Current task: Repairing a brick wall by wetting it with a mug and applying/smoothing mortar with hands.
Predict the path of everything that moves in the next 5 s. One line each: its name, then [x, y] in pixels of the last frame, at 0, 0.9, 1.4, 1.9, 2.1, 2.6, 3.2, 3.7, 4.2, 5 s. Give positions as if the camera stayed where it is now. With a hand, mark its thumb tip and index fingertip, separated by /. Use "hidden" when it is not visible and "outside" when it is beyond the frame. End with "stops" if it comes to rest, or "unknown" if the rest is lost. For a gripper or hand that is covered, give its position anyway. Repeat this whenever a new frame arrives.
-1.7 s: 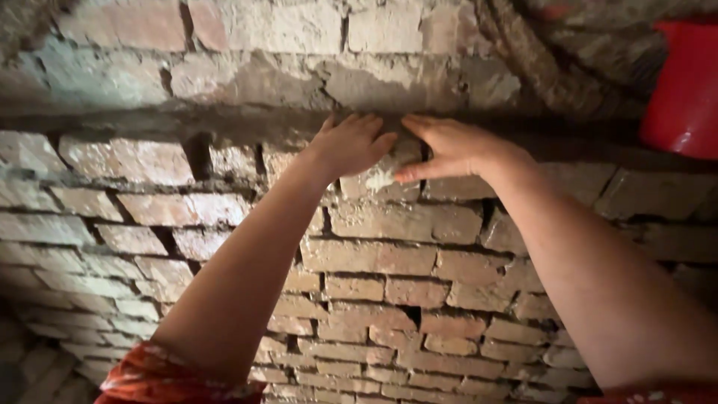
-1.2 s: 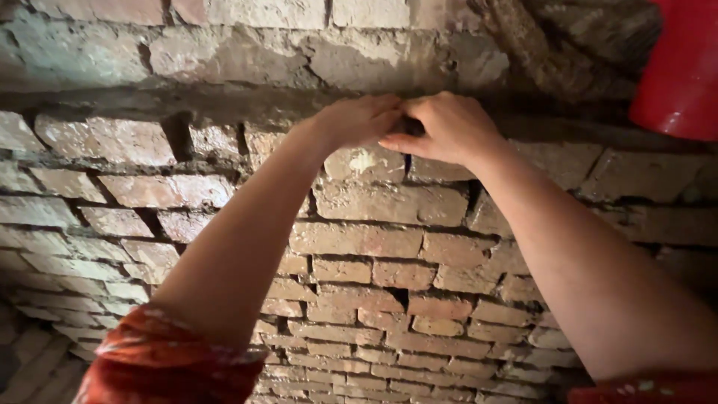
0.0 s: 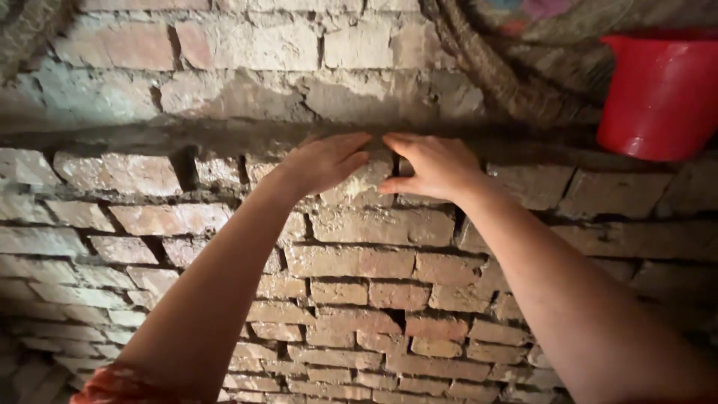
left hand: [370, 156]/[374, 135] [359, 165]/[371, 144] [383, 177]/[370, 143] [405, 198]/[404, 151] [420, 185]/[421, 143] [327, 176]/[321, 144] [348, 144]/[352, 136] [246, 125]/[221, 111] [318, 145]/[310, 144] [213, 126]/[192, 120]
right hand: [381, 191]/[385, 139] [385, 191]/[378, 141] [388, 203]/[398, 131] [397, 145]/[399, 119] [412, 129]/[410, 119] [379, 160]/[396, 133] [361, 151]/[359, 120] [362, 148]/[361, 126] [357, 146]/[356, 125] [360, 151]/[360, 129]

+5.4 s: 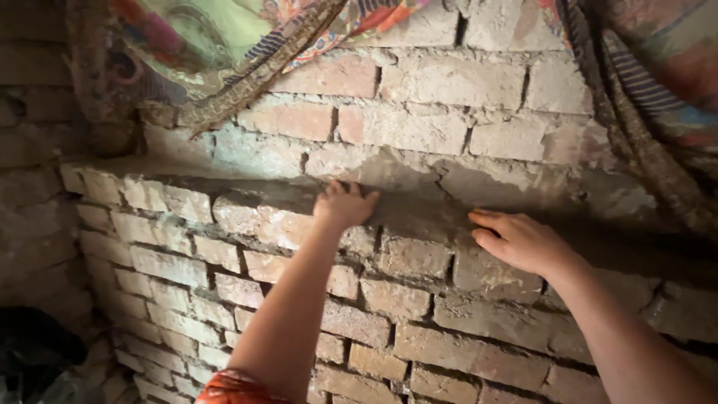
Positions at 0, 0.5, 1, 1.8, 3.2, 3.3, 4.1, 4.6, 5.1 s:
left hand: [376, 193]/[351, 179] [455, 220]/[443, 208] [375, 203]/[360, 207] [398, 205]/[364, 196] [336, 177]/[393, 171] [340, 174]/[396, 169] [462, 218]/[460, 207] [408, 202]/[390, 187] [447, 234]/[436, 210]

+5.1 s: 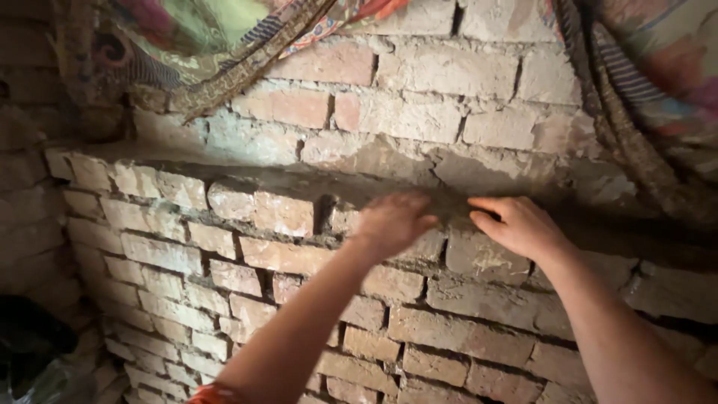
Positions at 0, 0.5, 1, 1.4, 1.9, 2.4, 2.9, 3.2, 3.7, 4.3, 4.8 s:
left hand: [444, 216]/[433, 193] [436, 213]/[417, 199] [426, 265]/[419, 223] [399, 289]/[399, 252] [427, 281]/[417, 237] [438, 212]/[432, 169] [381, 208]/[375, 175] [420, 202]/[410, 191] [440, 210]/[436, 190] [424, 209]/[424, 193] [420, 206]/[421, 192]
right hand: [471, 215]/[470, 195] [473, 217]/[473, 204] [471, 215]/[472, 202] [473, 217]/[472, 204] [468, 216]/[469, 203] [467, 217]/[468, 203] [467, 216]/[467, 205] [463, 214]/[466, 201] [457, 214]/[462, 201] [526, 238]/[534, 215] [548, 225]/[563, 220]

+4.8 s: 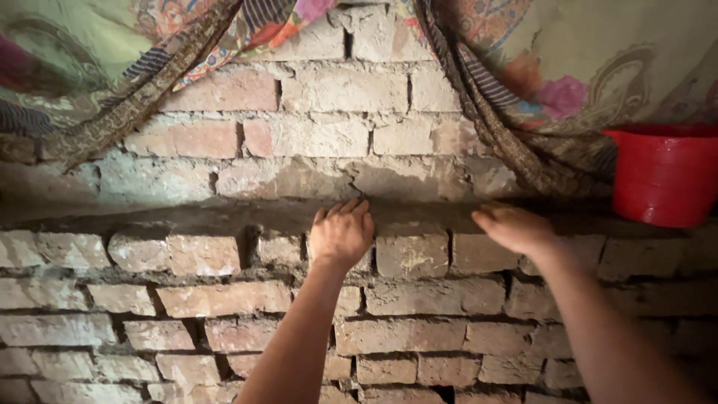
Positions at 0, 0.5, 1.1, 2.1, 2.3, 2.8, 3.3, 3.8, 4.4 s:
left hand: [366, 215]/[363, 201] [362, 214]/[360, 208] [368, 224]/[361, 201] [465, 239]/[465, 202] [420, 251]/[413, 212] [410, 224]/[399, 235] [468, 222]/[451, 209] [404, 219]/[395, 205] [401, 220]/[379, 204]
right hand: [475, 212]/[485, 205] [437, 218]/[437, 203] [460, 267]/[468, 223] [470, 231]/[473, 207] [493, 247]/[493, 208] [492, 235]/[501, 218] [479, 218]/[475, 200] [476, 217]/[472, 201] [486, 213]/[486, 208]

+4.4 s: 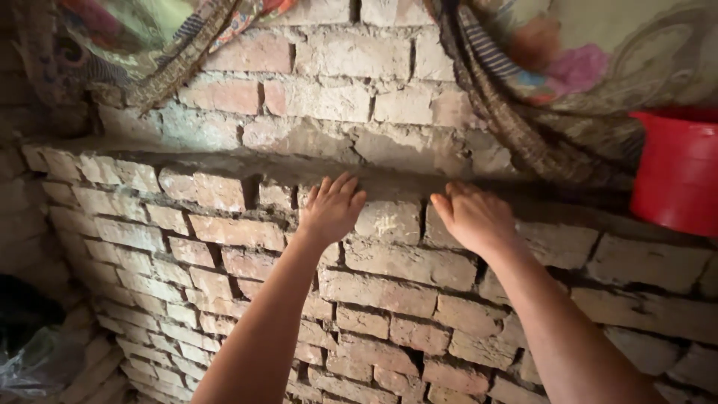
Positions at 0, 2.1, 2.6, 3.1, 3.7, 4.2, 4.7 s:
red plastic mug: [679, 171] hidden hidden [461, 147] [378, 109] [345, 103] [347, 97]
left hand: [360, 193]/[352, 176] outside/[101, 374] outside/[55, 392] [253, 261]/[268, 251] [366, 172]/[367, 164] [314, 160]/[314, 155] [350, 156]/[308, 148]

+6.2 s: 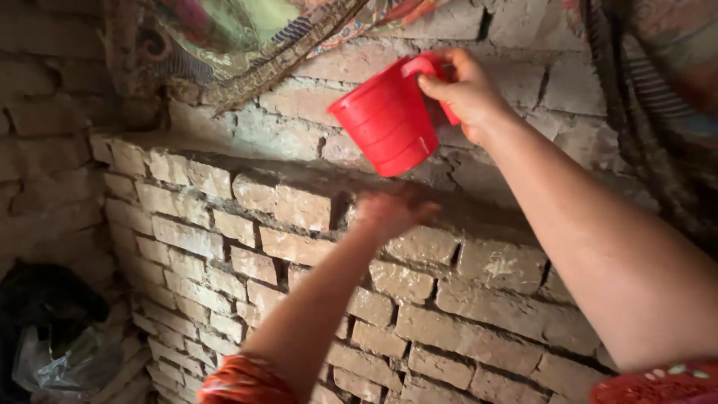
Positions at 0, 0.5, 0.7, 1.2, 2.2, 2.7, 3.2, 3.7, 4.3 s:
red plastic mug: [387, 118] [326, 135] [314, 137] [316, 144] stops
left hand: [435, 207]/[410, 182] [429, 215]/[420, 195] [430, 215]/[419, 195] [431, 208]/[420, 194] [472, 216]/[434, 195] [561, 263]/[539, 241] [497, 234]/[488, 216] [465, 212]/[461, 198] [455, 215]/[450, 204]
right hand: [418, 80]/[423, 60] [362, 122]/[372, 104] [357, 132]/[368, 112] [391, 161]/[400, 145] [542, 287]/[543, 229] [548, 284]/[547, 223] [544, 267]/[548, 228] [490, 231]/[519, 262] [461, 248]/[478, 216]

